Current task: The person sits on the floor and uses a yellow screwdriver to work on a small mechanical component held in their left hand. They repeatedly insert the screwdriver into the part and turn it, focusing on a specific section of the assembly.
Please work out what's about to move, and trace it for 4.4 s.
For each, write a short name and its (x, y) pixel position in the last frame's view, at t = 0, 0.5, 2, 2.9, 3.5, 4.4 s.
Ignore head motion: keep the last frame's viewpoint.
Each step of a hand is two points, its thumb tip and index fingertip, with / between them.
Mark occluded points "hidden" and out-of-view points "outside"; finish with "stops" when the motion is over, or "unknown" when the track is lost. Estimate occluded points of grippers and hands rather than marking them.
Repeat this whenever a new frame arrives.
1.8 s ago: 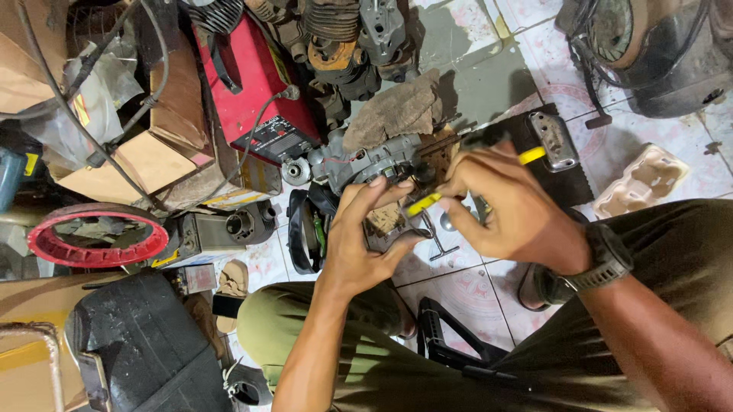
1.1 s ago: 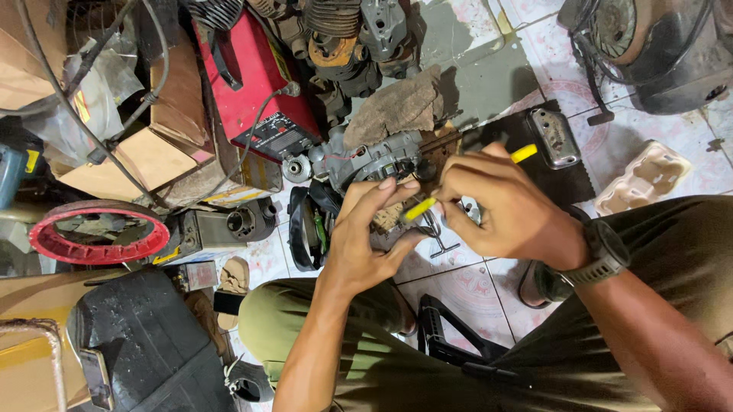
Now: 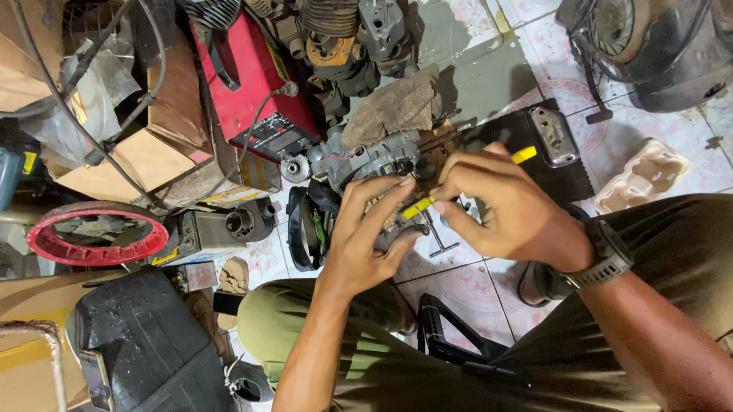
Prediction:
yellow-handled tool: (421, 206) (422, 204) (425, 207) (417, 217) (421, 205) (431, 194)
right hand: (436, 202)/(449, 207) (443, 198)/(451, 204) (439, 206)/(451, 213) (439, 212)/(447, 218) (441, 203)/(453, 213) (451, 191)/(459, 197)

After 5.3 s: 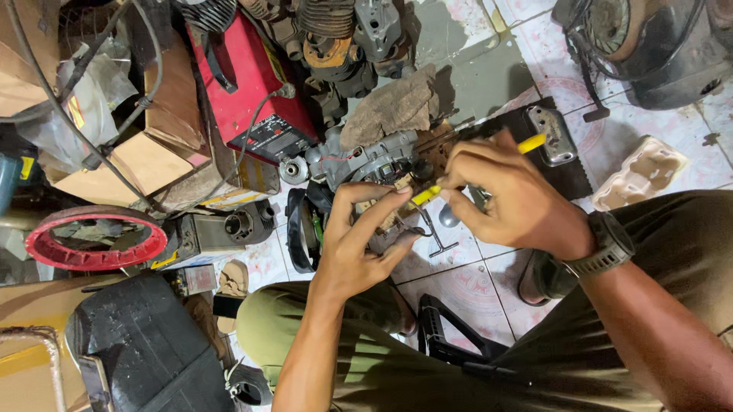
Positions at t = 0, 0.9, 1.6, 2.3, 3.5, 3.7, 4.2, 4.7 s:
yellow-handled tool: (428, 195) (419, 205) (426, 193) (415, 214) (418, 215) (417, 213) (429, 195) (423, 200)
left hand: (416, 231)/(404, 190) (420, 230)/(411, 186) (426, 235)/(405, 189) (428, 239)/(411, 193) (425, 239)/(420, 202) (423, 238)/(416, 201) (421, 238)/(409, 202) (416, 228)/(409, 190)
right hand: (444, 192)/(460, 198) (437, 200)/(453, 205) (446, 190)/(459, 196) (432, 207)/(448, 214) (432, 206)/(450, 212) (434, 208)/(450, 213) (449, 190)/(460, 193) (440, 197)/(452, 199)

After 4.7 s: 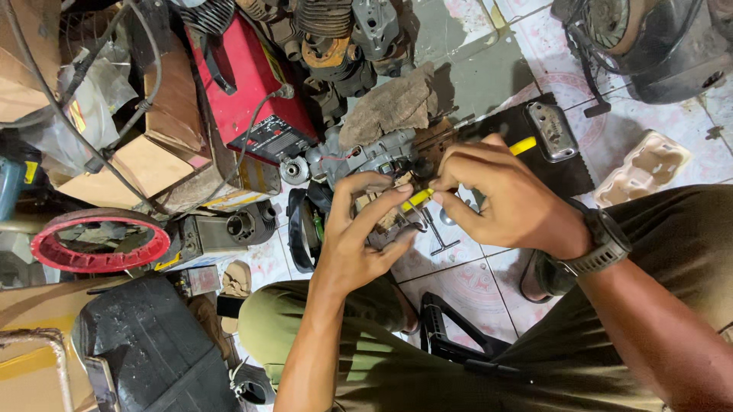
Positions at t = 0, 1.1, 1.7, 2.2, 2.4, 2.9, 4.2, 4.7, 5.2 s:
yellow-handled tool: (420, 198) (412, 214) (414, 205) (426, 189) (424, 191) (425, 188) (428, 188) (419, 196) (424, 191)
left hand: (413, 226)/(405, 188) (418, 228)/(412, 186) (415, 225)/(412, 190) (413, 224)/(392, 167) (424, 227)/(395, 170) (421, 225)/(399, 173) (414, 224)/(407, 185) (413, 222)/(410, 184) (413, 223)/(396, 170)
right hand: (437, 195)/(449, 197) (433, 211)/(447, 213) (435, 201)/(450, 209) (448, 185)/(456, 187) (444, 189)/(451, 192) (443, 186)/(457, 190) (453, 184)/(459, 190) (438, 193)/(448, 201) (443, 188)/(451, 188)

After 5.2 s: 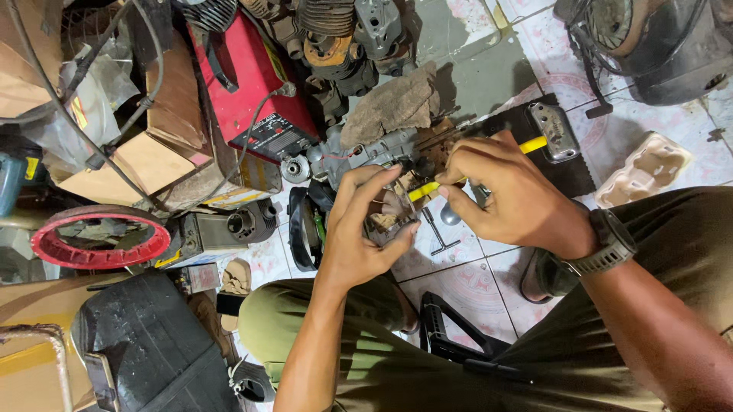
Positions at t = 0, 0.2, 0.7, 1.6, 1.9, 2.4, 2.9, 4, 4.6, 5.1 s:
yellow-handled tool: (426, 190) (425, 191) (419, 194) (420, 203) (415, 209) (421, 204) (429, 195) (422, 198) stops
left hand: (415, 222)/(398, 169) (420, 227)/(396, 169) (424, 223)/(410, 177) (423, 223)/(417, 189) (418, 220)/(416, 191) (416, 219)/(417, 191) (412, 217)/(415, 191) (403, 210)/(414, 186) (397, 209)/(412, 187) (397, 207)/(407, 184)
right hand: (445, 187)/(453, 188) (446, 188)/(451, 188) (442, 191)/(446, 191) (437, 200)/(448, 208) (438, 202)/(447, 206) (441, 201)/(448, 201) (443, 194)/(450, 197) (441, 193)/(451, 200) (439, 201)/(444, 205) (435, 198)/(446, 203)

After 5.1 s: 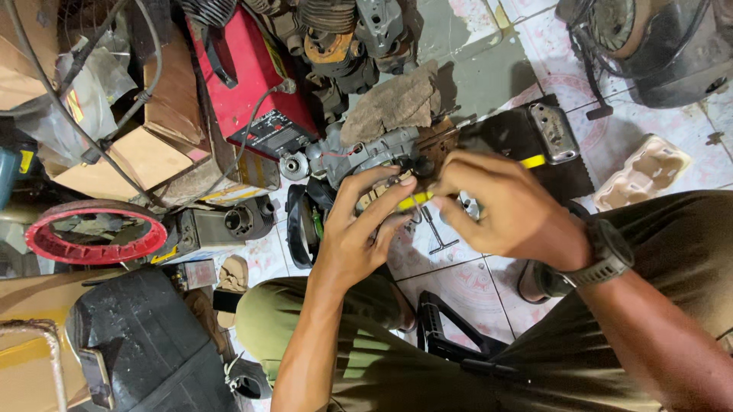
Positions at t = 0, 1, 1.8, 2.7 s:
yellow-handled tool: (419, 199) (415, 201) (397, 219) (393, 218)
thin metal ring: (387, 197) (404, 203) (393, 209) (389, 215)
left hand: (399, 206)/(410, 183) (401, 231)/(366, 162) (399, 241)/(344, 147) (389, 255)/(337, 148)
right hand: (437, 198)/(448, 203) (433, 207)/(438, 204) (408, 225)/(425, 232) (406, 226)/(420, 229)

